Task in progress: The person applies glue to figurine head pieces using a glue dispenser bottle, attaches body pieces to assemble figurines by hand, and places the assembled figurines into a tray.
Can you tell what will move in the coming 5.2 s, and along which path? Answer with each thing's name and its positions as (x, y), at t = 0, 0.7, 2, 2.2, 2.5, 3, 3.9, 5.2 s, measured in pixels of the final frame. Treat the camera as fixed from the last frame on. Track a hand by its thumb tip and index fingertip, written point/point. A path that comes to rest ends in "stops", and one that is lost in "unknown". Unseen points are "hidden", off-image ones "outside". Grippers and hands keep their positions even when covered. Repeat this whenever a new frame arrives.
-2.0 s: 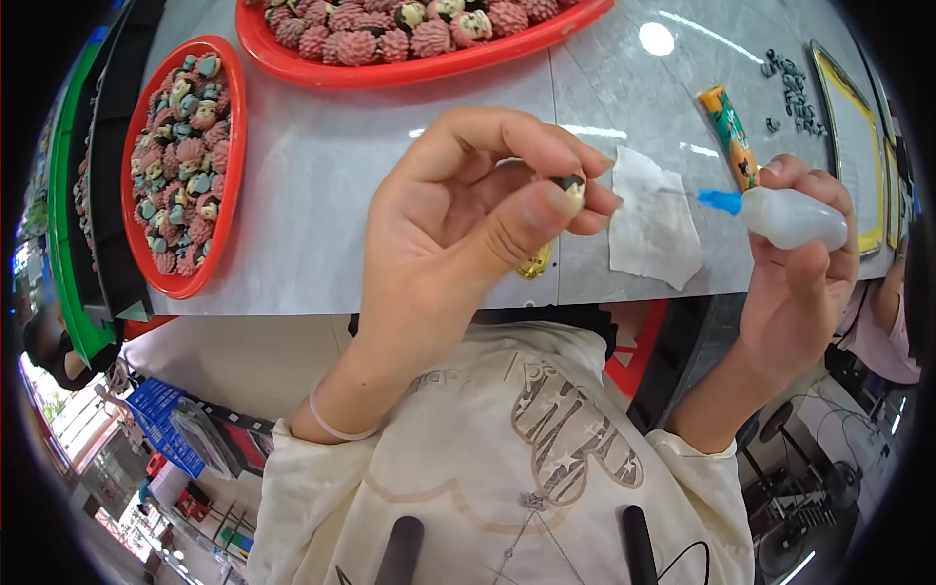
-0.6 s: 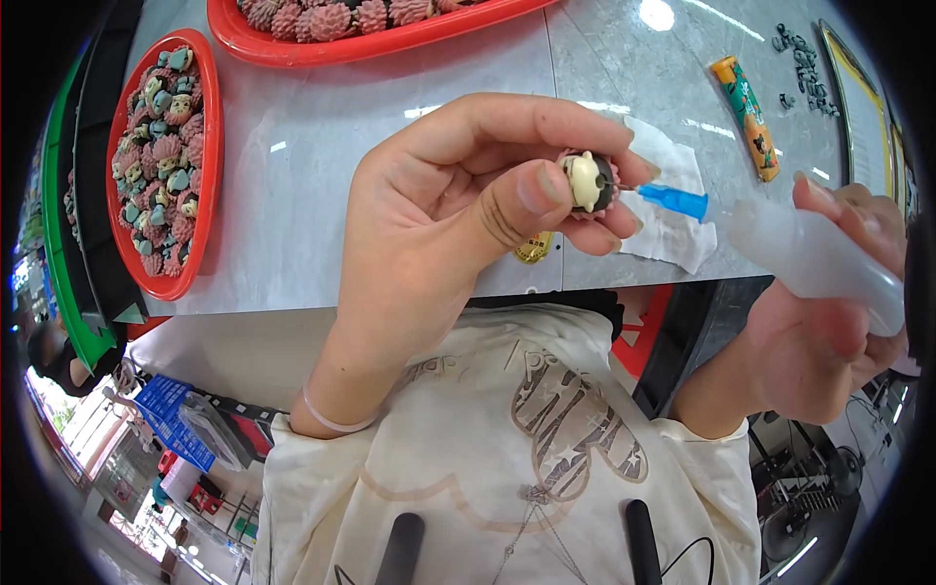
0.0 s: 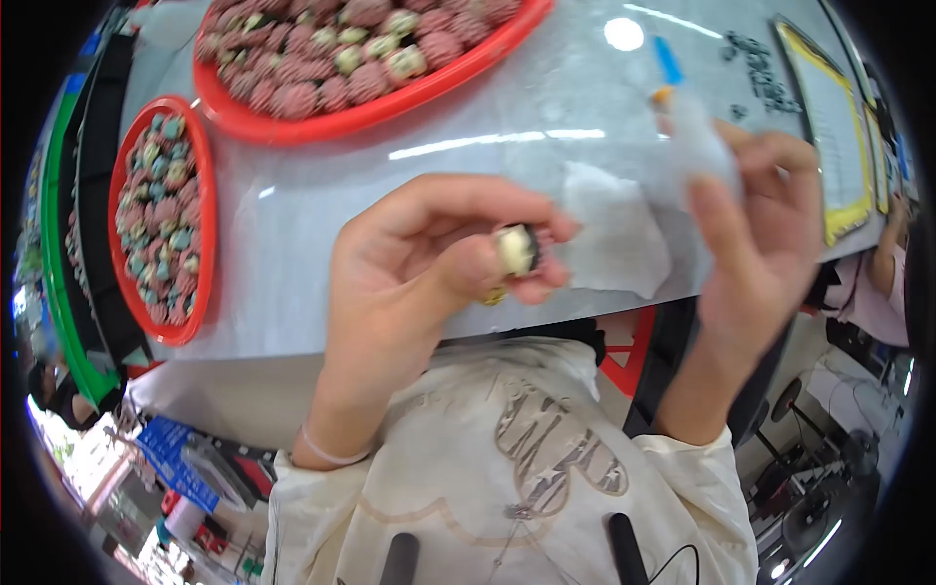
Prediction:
glue bottle with blue needle tip: (696, 146) (658, 116) (658, 116) (658, 116) (658, 116) (658, 116) (658, 116) (745, 210)
pink and cream figurine head: (519, 250) (545, 264) (527, 278) (530, 279) (529, 284) (534, 285) hidden hidden
blue-gray figurine body: hidden hidden (654, 291) (596, 290) (578, 280) (566, 286) hidden hidden
left hand: (499, 252)/(526, 204) (533, 265)/(544, 224) (502, 294)/(528, 214) (513, 291)/(528, 214) (513, 299)/(523, 222) (530, 310)/(527, 248) (225, 2)/outside (479, 256)/(501, 175)
right hand: (707, 182)/(745, 139) (774, 109)/(781, 104) (678, 333)/(670, 241) (600, 332)/(630, 268) (584, 323)/(619, 271) (572, 304)/(595, 283) (760, 253)/(754, 211) (798, 261)/(745, 142)

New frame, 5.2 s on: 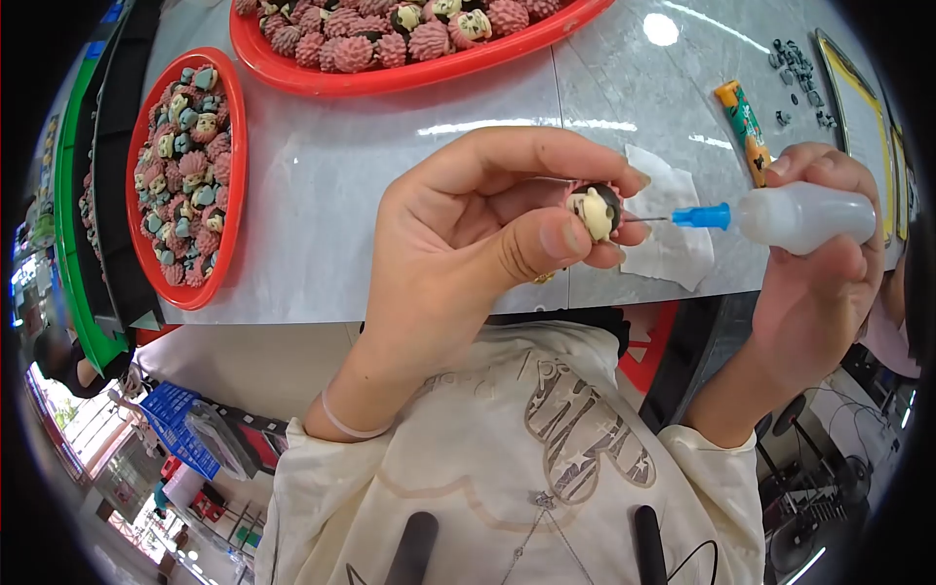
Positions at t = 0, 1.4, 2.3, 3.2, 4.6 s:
glue bottle with blue needle tip: (803, 216) (718, 118) (705, 117) stops
pink and cream figurine head: (594, 212) (618, 227) (631, 240) (631, 246) hidden
blue-gray figurine body: hidden hidden (841, 155) (668, 257) hidden
left hand: (592, 227)/(591, 151) (621, 232)/(610, 189) (629, 246)/(624, 196) (638, 262)/(602, 186) (205, 121)/(192, 87)
right hand: (848, 269)/(803, 154) (731, 142)/(777, 107) (842, 167)/(842, 139) (664, 310)/(705, 246) (779, 247)/(772, 208)

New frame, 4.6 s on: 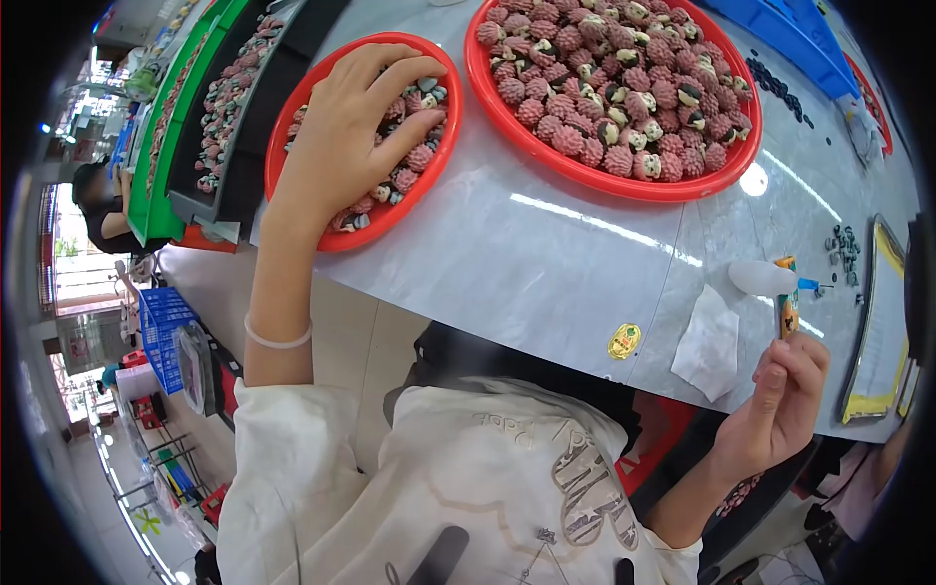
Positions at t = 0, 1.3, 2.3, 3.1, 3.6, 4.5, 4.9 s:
glue bottle with blue needle tip: (760, 278) (760, 278) (760, 278) (764, 275) (800, 362) (786, 336) (779, 372)
left hand: (430, 111)/(434, 77) (355, 95)/(357, 79) (368, 135)/(351, 90) (661, 269)/(666, 239) (670, 317)/(685, 273) (670, 288)/(685, 271) (679, 296)/(687, 275)
right hand: (780, 369)/(783, 345) (776, 360)/(774, 348) (784, 367)/(783, 353) (789, 294)/(802, 264) (800, 394)/(813, 326) (818, 361)/(799, 303) (794, 401)/(808, 339)

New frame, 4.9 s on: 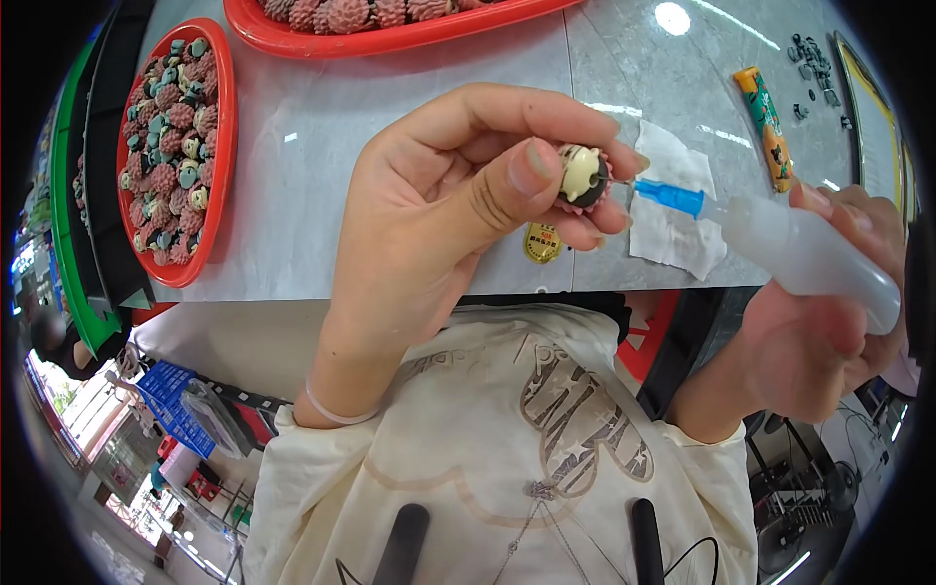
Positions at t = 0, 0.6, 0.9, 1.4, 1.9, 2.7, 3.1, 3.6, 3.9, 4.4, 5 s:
glue bottle with blue needle tip: (809, 254) (840, 190) (717, 81) (695, 79) (695, 79) (695, 79) (695, 79) (695, 79) (695, 79) (695, 79) (805, 192)
pink and cream figurine head: (582, 177) (587, 177) (608, 180) (620, 191) (646, 196) (649, 212) (644, 217) (607, 270) hidden hidden hidden
blue-gray figurine body: hidden hidden hidden hidden (853, 190) (685, 224) (675, 227) (629, 317) hidden hidden hidden
pink and cream figurine head: hidden hidden hidden hidden hidden hidden hidden hidden hidden outside (593, 187)
left hand: (562, 152)/(591, 112) (566, 163)/(595, 125) (590, 161)/(594, 138) (615, 167)/(600, 148) (641, 194)/(633, 140) (659, 228)/(626, 159) (647, 266)/(616, 190) (661, 408)/(630, 192) (143, 96)/(131, 51) outside (570, 185)/(594, 128)
right hand: (837, 299)/(830, 183) (852, 237)/(841, 168) (721, 116)/(768, 66) (822, 88)/(820, 69) (875, 208)/(857, 146) (691, 252)/(721, 212) (681, 245)/(703, 223) (649, 372)/(711, 251) (842, 328)/(790, 232) (798, 161)/(810, 149) (836, 240)/(797, 129)

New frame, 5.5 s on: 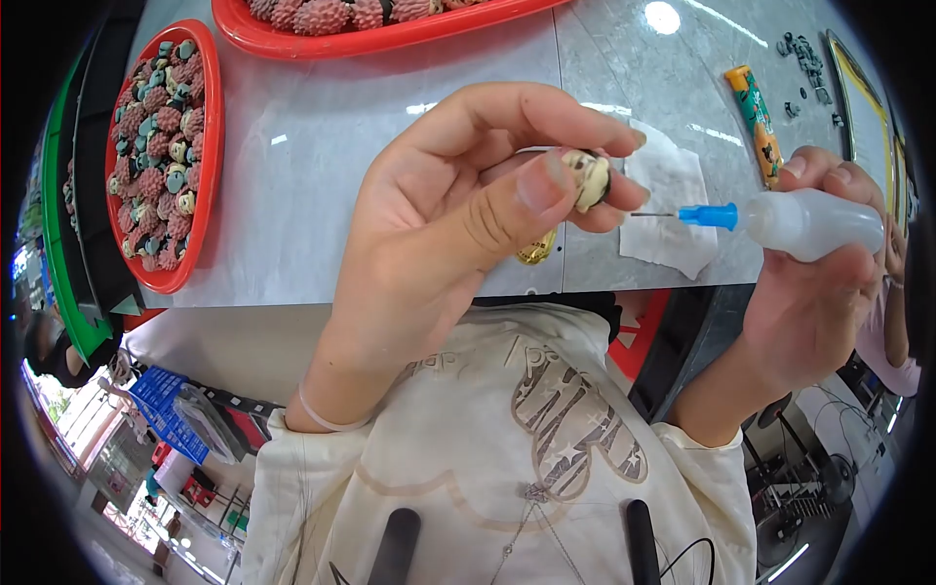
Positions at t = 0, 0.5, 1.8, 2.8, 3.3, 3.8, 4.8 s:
glue bottle with blue needle tip: (812, 224) (801, 255) (711, 92) stops
pink and cream figurine head: (585, 178) (584, 177) (630, 202) (638, 208) (619, 201) (624, 216) (136, 72)
blue-gray figurine body: hidden hidden hidden (871, 172) (753, 250) (673, 229) hidden
left hand: (560, 155)/(580, 100) (569, 164)/(589, 113) (621, 179)/(604, 157) (633, 193)/(617, 166) (615, 196)/(620, 140) (628, 227)/(607, 153) (143, 57)/(154, 19)
right hand: (861, 278)/(819, 158) (849, 301)/(860, 192) (849, 120)/(856, 101) (885, 190)/(875, 156) (767, 287)/(785, 220) (665, 291)/(717, 230) (768, 323)/(760, 231)

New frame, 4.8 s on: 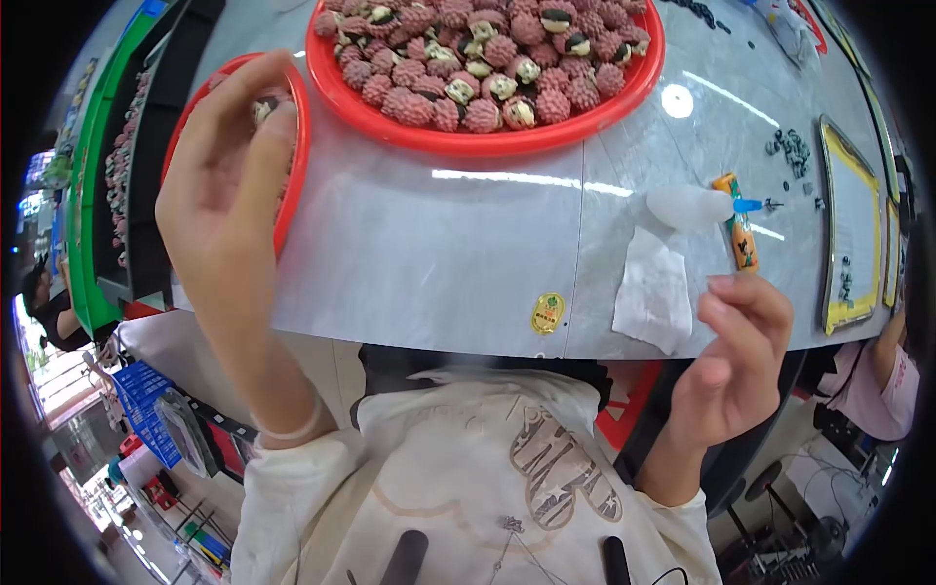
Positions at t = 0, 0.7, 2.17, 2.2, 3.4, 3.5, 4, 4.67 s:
glue bottle with blue needle tip: (687, 206) (687, 206) (744, 330) (745, 330) (713, 213) stops
pink and cream figurine head: hidden (491, 161) (597, 284) (596, 284) (628, 297) (627, 298) (615, 297) (615, 305)
blue-gray figurine body: hidden hidden hidden hidden hidden hidden (766, 323) (645, 315)
left hand: (280, 104)/(283, 66) (475, 158)/(494, 130) (586, 286)/(604, 243) (586, 287)/(604, 243) (628, 304)/(619, 267) (626, 305)/(622, 267) (615, 302)/(611, 250) (615, 323)/(601, 257)
right hand: (704, 373)/(705, 313) (746, 241)/(757, 204) (770, 369)/(776, 278) (768, 373)/(777, 283) (816, 188)/(821, 180) (810, 181)/(815, 172) (783, 344)/(781, 293) (641, 356)/(675, 312)

